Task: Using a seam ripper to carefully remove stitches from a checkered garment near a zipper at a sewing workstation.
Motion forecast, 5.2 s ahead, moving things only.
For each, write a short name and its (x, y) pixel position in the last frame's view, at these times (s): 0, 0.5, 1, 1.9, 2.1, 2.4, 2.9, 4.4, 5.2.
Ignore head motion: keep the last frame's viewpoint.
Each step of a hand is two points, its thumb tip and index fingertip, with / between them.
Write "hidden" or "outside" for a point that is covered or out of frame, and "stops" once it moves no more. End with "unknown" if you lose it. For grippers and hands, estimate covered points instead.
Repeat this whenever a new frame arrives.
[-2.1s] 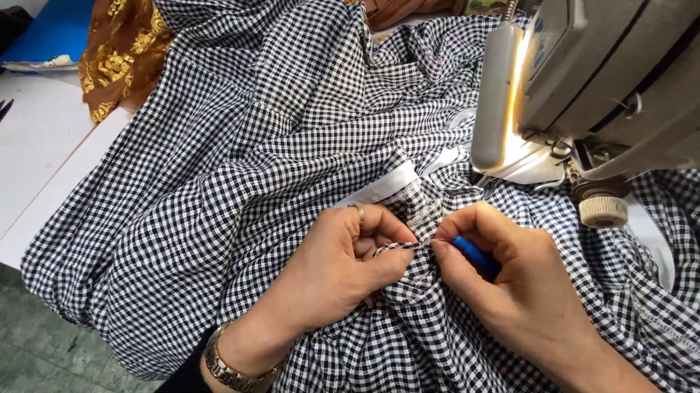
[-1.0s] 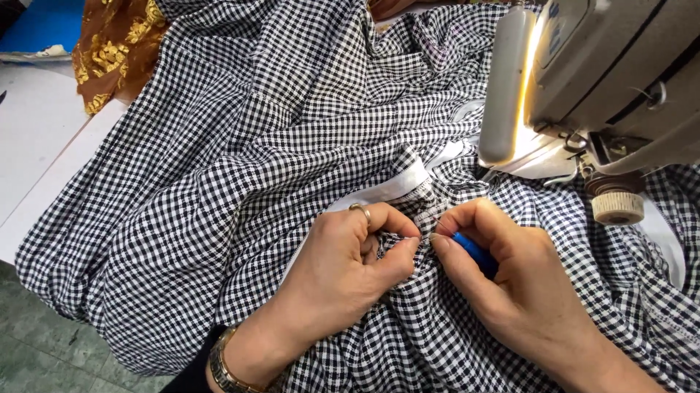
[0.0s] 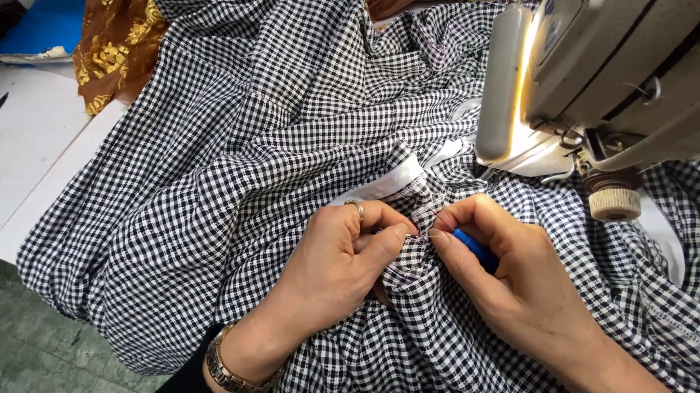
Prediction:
black-and-white checkered garment: (352, 178) (351, 176) (351, 175) (353, 184) (353, 185) (358, 186) (358, 199) stops
blue seam ripper: (470, 246) (473, 244) (493, 253) (502, 243) (494, 236) (495, 230) (503, 253) (490, 281) (493, 261)
left hand: (407, 229)/(417, 244) (403, 223)/(418, 237) (395, 218)/(408, 242) (411, 236)/(408, 227) (408, 250)/(403, 228) (382, 241)/(382, 235) (384, 277)/(393, 277) (381, 289)/(388, 276) (401, 278)/(408, 249)
right hand: (436, 239)/(436, 242) (439, 239)/(434, 239) (447, 242)/(457, 256) (479, 262)/(454, 257) (477, 259)/(448, 251) (480, 256)/(453, 247) (434, 269)/(450, 260) (431, 281)/(415, 271) (452, 251)/(436, 243)

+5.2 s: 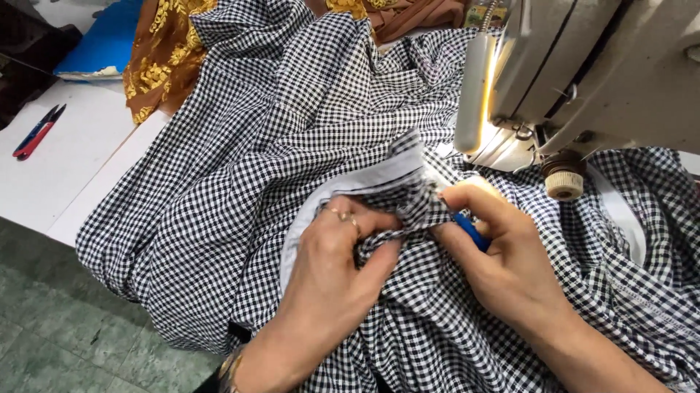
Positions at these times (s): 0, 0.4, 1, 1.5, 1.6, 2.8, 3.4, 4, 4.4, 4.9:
blue seam ripper: (468, 228) (460, 218) (505, 203) (465, 206) (465, 210) (471, 212) (454, 219) (463, 232) (469, 242) (479, 255)
left hand: (392, 240)/(399, 219) (388, 234)/(405, 234) (405, 202)/(428, 198) (425, 222)/(419, 212) (420, 218)/(415, 206) (412, 230)/(413, 223) (419, 236)/(418, 228) (404, 215)/(407, 210) (405, 217)/(407, 213) (407, 220)/(408, 215)
right hand: (435, 221)/(422, 215) (432, 225)/(436, 226) (472, 200)/(478, 199) (444, 206)/(452, 225) (437, 212)/(445, 229) (439, 197)/(437, 206) (421, 219)/(439, 236) (455, 210)/(433, 211) (433, 228)/(414, 212) (432, 231)/(417, 216)

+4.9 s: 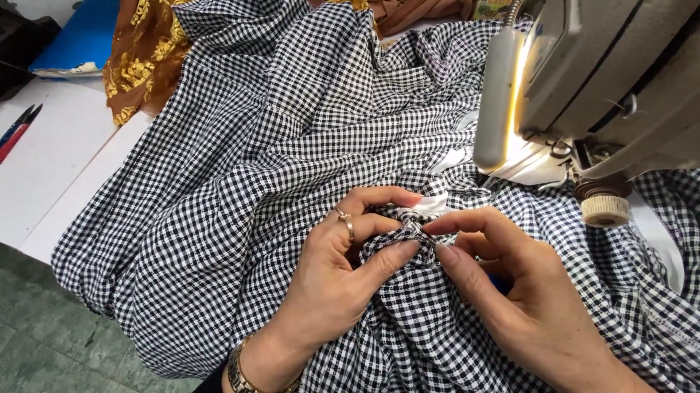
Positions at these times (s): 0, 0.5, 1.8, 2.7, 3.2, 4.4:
right hand: (443, 254)/(426, 235) (442, 253)/(431, 239) (460, 246)/(440, 234) (466, 241)/(448, 234) (442, 256)/(428, 239) (448, 255)/(429, 240)

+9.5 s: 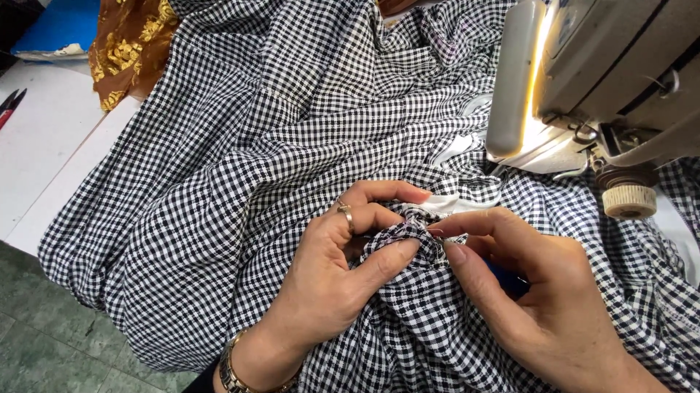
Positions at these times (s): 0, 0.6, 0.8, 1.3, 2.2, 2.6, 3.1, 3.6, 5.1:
blue seam ripper: (506, 277) (531, 280) (495, 265) (477, 262) (481, 254) (500, 284) stops
left hand: (413, 244)/(409, 244) (411, 242)/(405, 241) (413, 246)/(415, 240) (427, 251)/(420, 243) (428, 253)/(420, 248) (405, 224)/(403, 237) stops
right hand: (449, 251)/(431, 237) (467, 243)/(446, 233) (445, 255)/(438, 238) (443, 253)/(441, 236) (436, 248)/(434, 241) (446, 252)/(424, 239) (438, 257)/(421, 234) stops

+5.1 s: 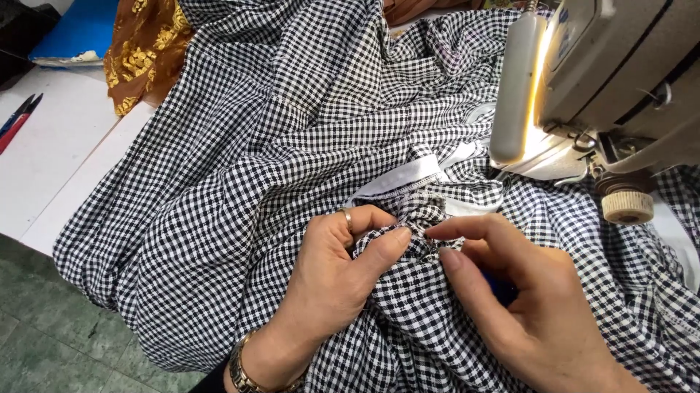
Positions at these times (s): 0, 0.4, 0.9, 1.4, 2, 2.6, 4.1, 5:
blue seam ripper: (501, 288) (502, 285) (504, 287) (528, 287) (475, 266) (505, 282) (497, 282) (497, 281)
left hand: (409, 230)/(408, 246) (411, 232)/(412, 249) (408, 230)/(404, 248) (409, 233)/(405, 249) (420, 251)/(411, 242) (412, 242)/(410, 240) stops
right hand: (446, 259)/(427, 242) (445, 253)/(428, 240) (449, 254)/(428, 240) (468, 245)/(450, 236) (434, 262)/(436, 251) (451, 254)/(430, 245) stops

